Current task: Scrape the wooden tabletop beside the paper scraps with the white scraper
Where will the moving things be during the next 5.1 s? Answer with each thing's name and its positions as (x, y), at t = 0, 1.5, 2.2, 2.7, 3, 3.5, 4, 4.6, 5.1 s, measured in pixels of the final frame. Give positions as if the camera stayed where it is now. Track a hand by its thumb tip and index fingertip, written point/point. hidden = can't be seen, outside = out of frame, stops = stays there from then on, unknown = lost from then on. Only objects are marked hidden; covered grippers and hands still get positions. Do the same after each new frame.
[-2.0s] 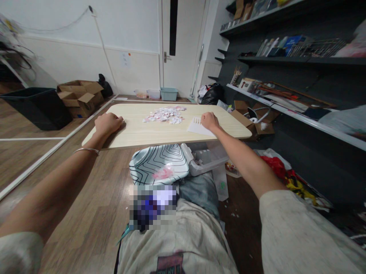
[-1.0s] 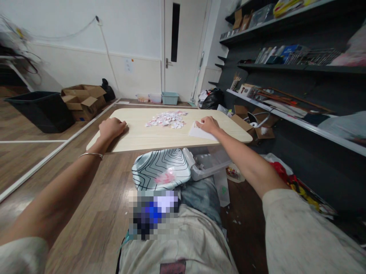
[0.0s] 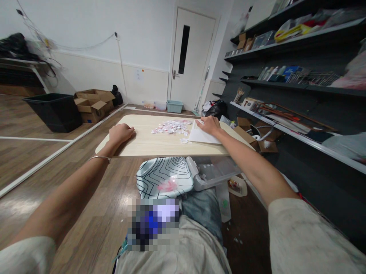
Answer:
white plastic scraper: (201, 133) (212, 150) (211, 147) (209, 146) (208, 145) (206, 143) (205, 141) (202, 141) (200, 141)
right hand: (195, 121)/(201, 124) (203, 139)/(209, 144) (207, 135)/(209, 141) (207, 134)/(208, 139) (207, 134)/(208, 139) (207, 132)/(207, 136) (208, 131)/(210, 134) (205, 131)/(206, 134) (200, 127)/(202, 131)

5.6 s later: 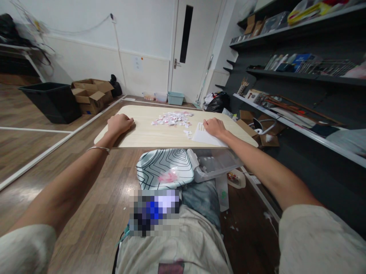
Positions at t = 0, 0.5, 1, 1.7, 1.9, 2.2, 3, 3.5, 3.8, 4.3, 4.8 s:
white plastic scraper: (205, 135) (213, 138) (214, 140) (208, 135) (207, 135) (212, 138) (205, 136) (209, 140) (209, 140) (207, 139) (206, 138)
right hand: (203, 120)/(206, 126) (211, 124)/(213, 130) (209, 126)/(212, 134) (209, 124)/(211, 127) (208, 124)/(210, 126) (207, 125)/(210, 131) (203, 124)/(206, 130) (204, 128)/(206, 134) (204, 128)/(206, 134) (204, 127)/(205, 131) (204, 125)/(205, 130)

